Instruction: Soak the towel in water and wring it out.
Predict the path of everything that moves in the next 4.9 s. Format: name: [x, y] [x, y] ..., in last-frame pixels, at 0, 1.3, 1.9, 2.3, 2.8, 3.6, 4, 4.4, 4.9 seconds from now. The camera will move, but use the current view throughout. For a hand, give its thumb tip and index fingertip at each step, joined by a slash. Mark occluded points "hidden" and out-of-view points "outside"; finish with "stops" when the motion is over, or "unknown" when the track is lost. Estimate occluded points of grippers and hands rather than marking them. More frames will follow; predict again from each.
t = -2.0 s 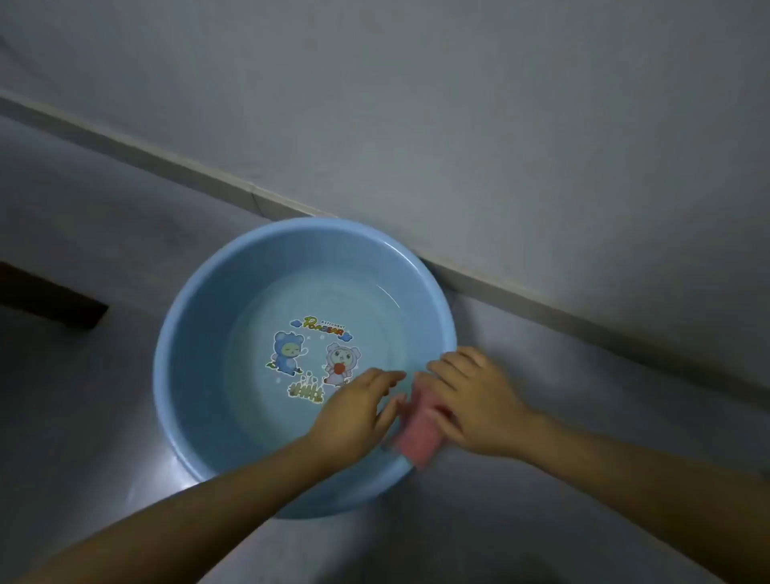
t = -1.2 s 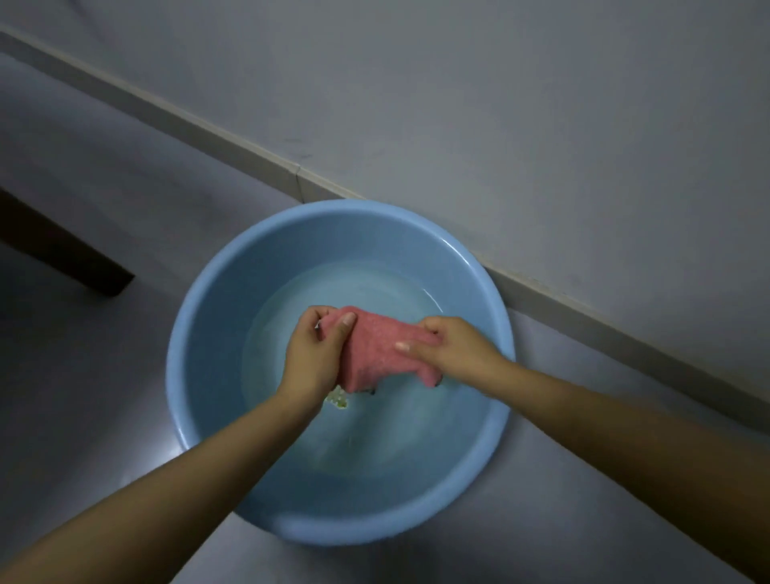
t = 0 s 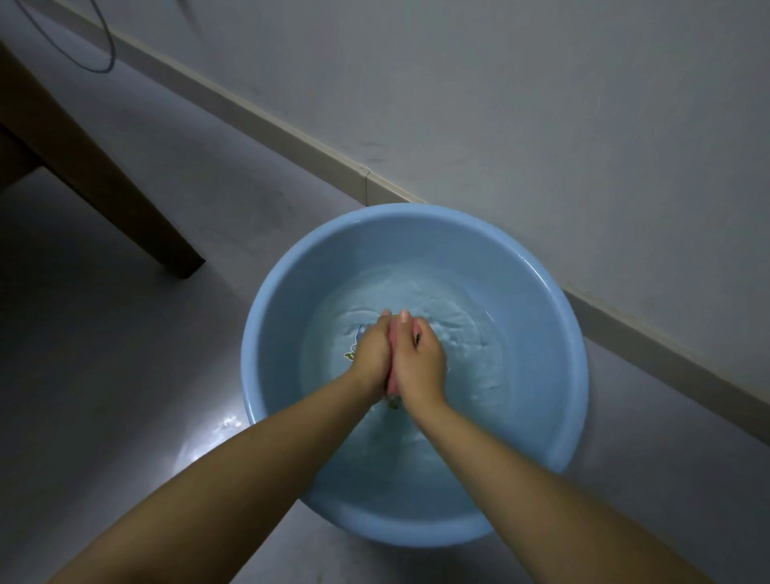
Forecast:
pink towel: [395, 355] [421, 358] [430, 318] [424, 325] [404, 323] [406, 314] [406, 328] [413, 338] [431, 350]
left hand: [393, 314]/[411, 331] [399, 316]/[395, 343] [438, 325]/[434, 318] [419, 330]/[415, 338] [393, 300]/[400, 309] [403, 306]/[407, 298] [401, 292]/[407, 332] [408, 326]/[424, 299] [424, 315]/[423, 340]
right hand: [405, 312]/[396, 339] [444, 318]/[439, 345] [441, 284]/[425, 284] [444, 293]/[431, 290] [417, 322]/[410, 314] [423, 282]/[411, 309] [411, 309]/[420, 317] [419, 351]/[419, 364] [419, 370]/[431, 384]

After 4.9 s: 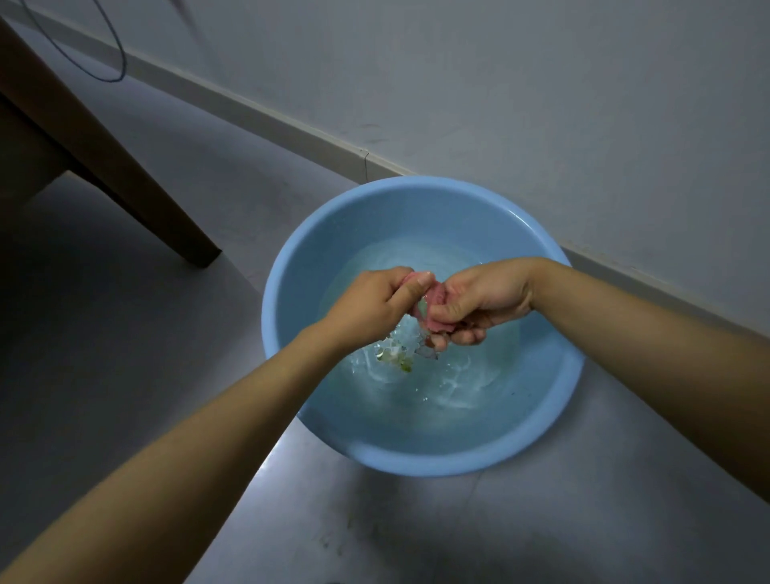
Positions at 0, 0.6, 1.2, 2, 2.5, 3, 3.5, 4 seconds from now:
pink towel: [433, 301] [417, 295] [435, 288] [425, 289] [449, 263] [453, 292] [432, 292] [428, 263]
left hand: [425, 270]/[426, 296] [412, 262]/[407, 317] [424, 273]/[433, 291] [415, 253]/[412, 311] [429, 268]/[437, 236] [444, 263]/[427, 286] [415, 260]/[414, 317] [416, 240]/[422, 265]
right hand: [422, 318]/[435, 332] [408, 309]/[417, 307] [432, 284]/[431, 317] [424, 295]/[441, 279] [453, 237]/[450, 281] [458, 284]/[444, 320] [436, 296]/[434, 291] [425, 260]/[443, 275]

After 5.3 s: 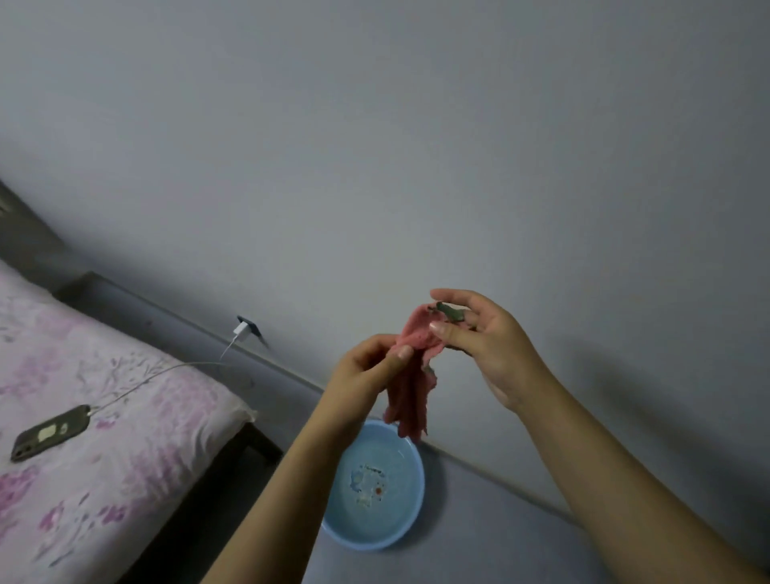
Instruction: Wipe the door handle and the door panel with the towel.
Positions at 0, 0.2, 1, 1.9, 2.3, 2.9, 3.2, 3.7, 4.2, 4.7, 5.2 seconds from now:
pink towel: [415, 367] [455, 399] outside outside outside outside outside outside outside outside outside
left hand: [413, 345]/[417, 358] [451, 373]/[449, 384] outside outside outside outside outside outside outside outside outside
right hand: [432, 326]/[430, 294] [476, 358]/[474, 333] outside outside outside outside outside outside outside outside outside

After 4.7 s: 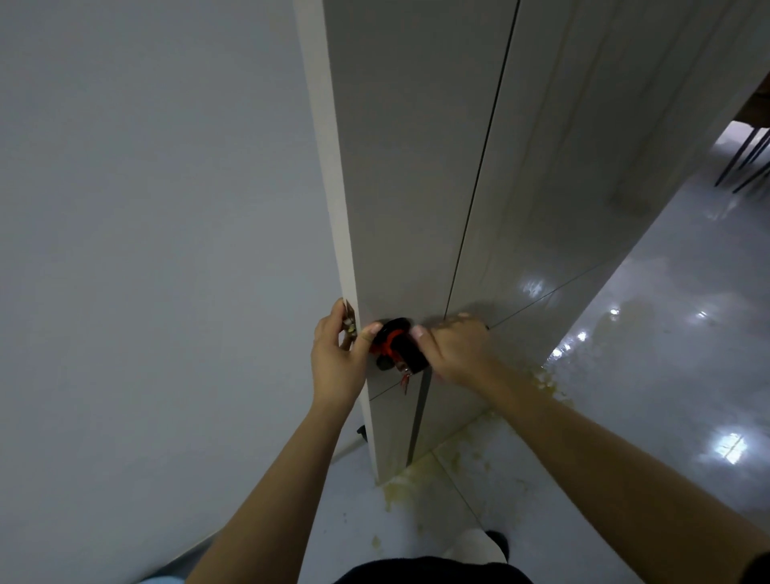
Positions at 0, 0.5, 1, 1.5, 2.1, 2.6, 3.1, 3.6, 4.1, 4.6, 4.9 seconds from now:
pink towel: [458, 380] [458, 374] [528, 410] [680, 579] outside outside outside outside outside outside outside
door with black lever handles: [498, 187] [500, 189] [526, 219] [638, 282] outside outside outside outside outside outside outside
left hand: [375, 321]/[364, 304] [378, 325]/[366, 311] [417, 368]/[392, 345] [611, 539]/[565, 500] outside outside outside outside outside outside outside
right hand: [418, 318]/[436, 353] [477, 303]/[464, 333] [551, 358]/[528, 395] [723, 514]/[679, 536] outside outside outside outside outside outside outside

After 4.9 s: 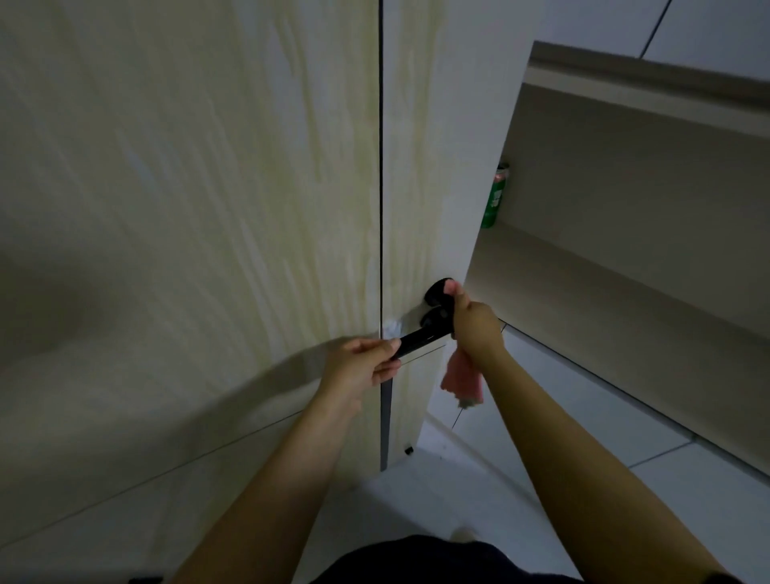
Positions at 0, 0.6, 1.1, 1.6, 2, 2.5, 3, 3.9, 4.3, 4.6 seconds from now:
pink towel: [462, 367] [431, 365] [445, 361] [425, 326] [401, 349] [450, 368] [515, 380] outside outside hidden
door with black lever handles: [265, 235] [276, 239] [279, 241] [279, 243] [274, 243] [260, 244] [239, 290] [202, 490] outside outside
left hand: [397, 343]/[390, 345] [399, 346]/[392, 348] [399, 345]/[393, 347] [393, 348]/[393, 349] [399, 345]/[406, 340] [409, 335]/[406, 340] [405, 374]/[405, 379] outside unknown
right hand: [456, 292]/[441, 306] [467, 301]/[460, 297] [485, 295]/[472, 298] [419, 332]/[416, 321] [408, 339]/[396, 327] [465, 307]/[452, 303] [515, 329]/[497, 339] outside unknown

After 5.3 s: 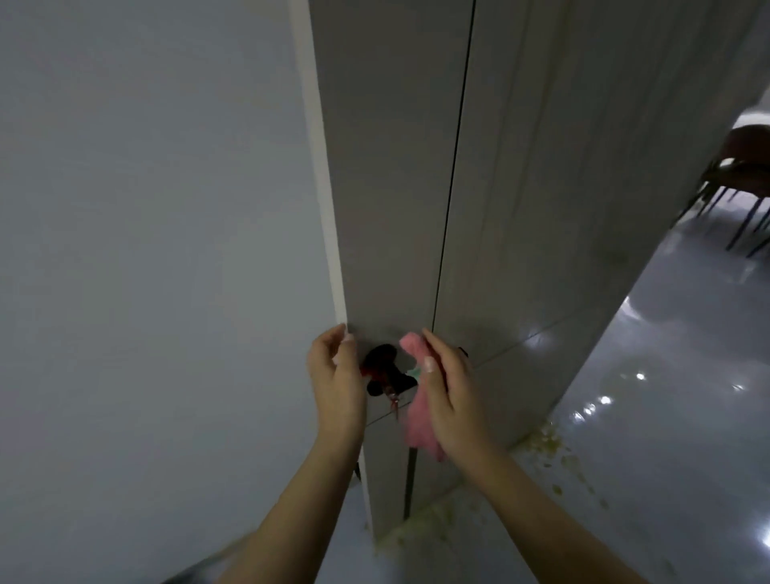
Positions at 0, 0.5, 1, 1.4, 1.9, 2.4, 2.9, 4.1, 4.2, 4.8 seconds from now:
pink towel: [420, 400] [475, 344] [480, 304] [480, 274] [461, 266] [485, 249] [488, 203] hidden hidden outside
door with black lever handles: [493, 211] [493, 186] stops
left hand: [345, 337]/[350, 329] [449, 310]/[455, 315] [454, 246]/[478, 238] [466, 219]/[463, 226] [405, 195]/[440, 217] [481, 204]/[451, 198] [442, 138]/[462, 140] unknown
right hand: [427, 356]/[418, 327] [471, 309]/[473, 258] [503, 258]/[458, 260] [506, 216]/[495, 208] [481, 202]/[493, 198] [504, 187]/[488, 189] [511, 123]/[532, 115] unknown

